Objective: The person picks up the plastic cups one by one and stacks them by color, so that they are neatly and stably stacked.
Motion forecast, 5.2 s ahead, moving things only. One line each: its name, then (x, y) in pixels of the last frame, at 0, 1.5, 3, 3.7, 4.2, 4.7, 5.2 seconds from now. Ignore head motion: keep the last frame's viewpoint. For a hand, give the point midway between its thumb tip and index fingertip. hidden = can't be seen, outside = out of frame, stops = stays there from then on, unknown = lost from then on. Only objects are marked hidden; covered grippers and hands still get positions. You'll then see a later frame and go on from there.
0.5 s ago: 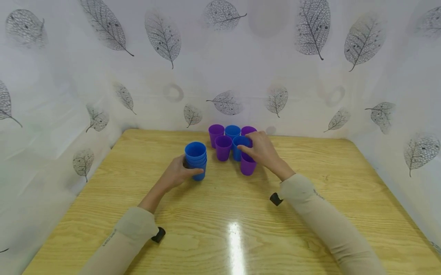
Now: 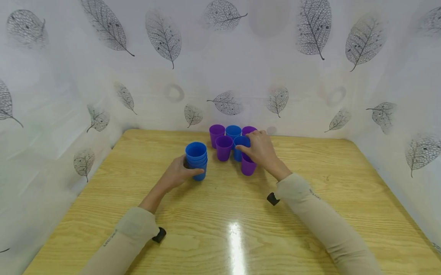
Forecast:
blue plastic cup: (240, 148) (232, 156) (226, 163) (210, 149) (199, 140) stops
right hand: (241, 143) (231, 150) (222, 156) (206, 141) (195, 130) (191, 128) (194, 131)

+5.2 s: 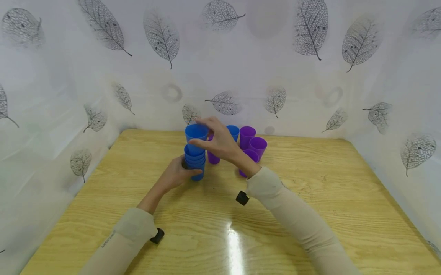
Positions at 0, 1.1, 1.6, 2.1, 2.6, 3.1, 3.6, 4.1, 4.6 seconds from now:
blue plastic cup: (196, 138) (194, 148) stops
right hand: (192, 131) (217, 137) (237, 136) (248, 132) (245, 127) (238, 126) (232, 129) (230, 130) (232, 126)

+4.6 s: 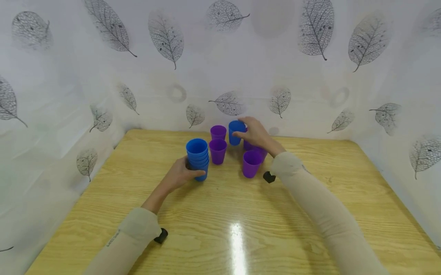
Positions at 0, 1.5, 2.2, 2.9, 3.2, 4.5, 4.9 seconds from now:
blue plastic cup: (236, 133) (235, 147) (234, 164) (224, 148) (215, 141) (196, 136) (198, 137)
right hand: (235, 127) (234, 140) (233, 157) (221, 140) (212, 131) (192, 129) (193, 132)

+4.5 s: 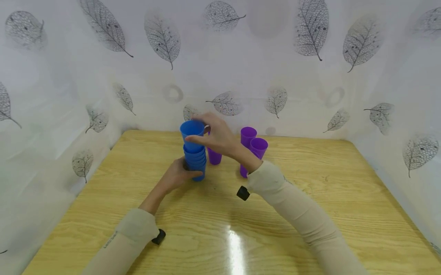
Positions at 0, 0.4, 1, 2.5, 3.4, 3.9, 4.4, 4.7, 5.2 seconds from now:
stack of blue plastic cups: (196, 165) (196, 165) (196, 165) (195, 163) (181, 152) (177, 147) stops
blue plastic cup: (193, 136) (195, 138) (194, 145) (193, 144) (177, 132) (173, 128) stops
purple plastic cup: (244, 170) (244, 170) (244, 170) (244, 170) (244, 170) (252, 165) (251, 165) (252, 165) (256, 168)
left hand: (198, 164) (198, 164) (198, 164) (196, 164) (182, 152) (177, 147) (175, 146) (174, 149) (171, 156)
right hand: (189, 129) (191, 132) (209, 141) (259, 161) (252, 165) (248, 163) (247, 162) (247, 164) (251, 166)

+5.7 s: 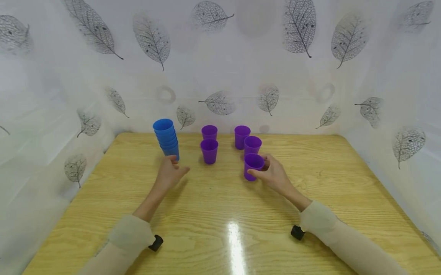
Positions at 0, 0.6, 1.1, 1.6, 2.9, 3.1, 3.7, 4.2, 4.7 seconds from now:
purple plastic cup: (253, 167) (269, 168) (280, 169) (281, 169) (279, 168) (279, 168) (279, 169) (278, 171) (278, 173)
purple plastic cup: (209, 151) (209, 151) (209, 151) (210, 151) (222, 152) (231, 151) (266, 146) (276, 150) (282, 157)
left hand: (181, 162) (197, 152) (202, 147) (206, 145) (221, 146) (230, 146) (266, 140) (275, 147) (277, 150)
right hand: (253, 166) (269, 167) (281, 168) (279, 167) stops

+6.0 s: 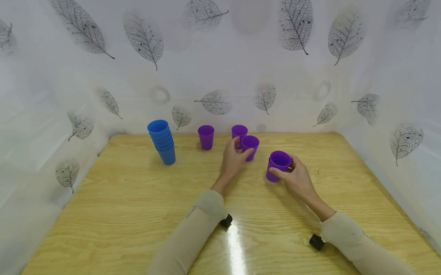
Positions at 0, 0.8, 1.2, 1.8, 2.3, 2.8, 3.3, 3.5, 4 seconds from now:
purple plastic cup: (249, 148) (251, 149) (248, 152) (242, 155) (246, 152) (257, 146) (268, 143) (271, 143) (275, 148)
left hand: (245, 143) (249, 144) (248, 146) (244, 147) (245, 143) (256, 136) (268, 135) (271, 136) (277, 142)

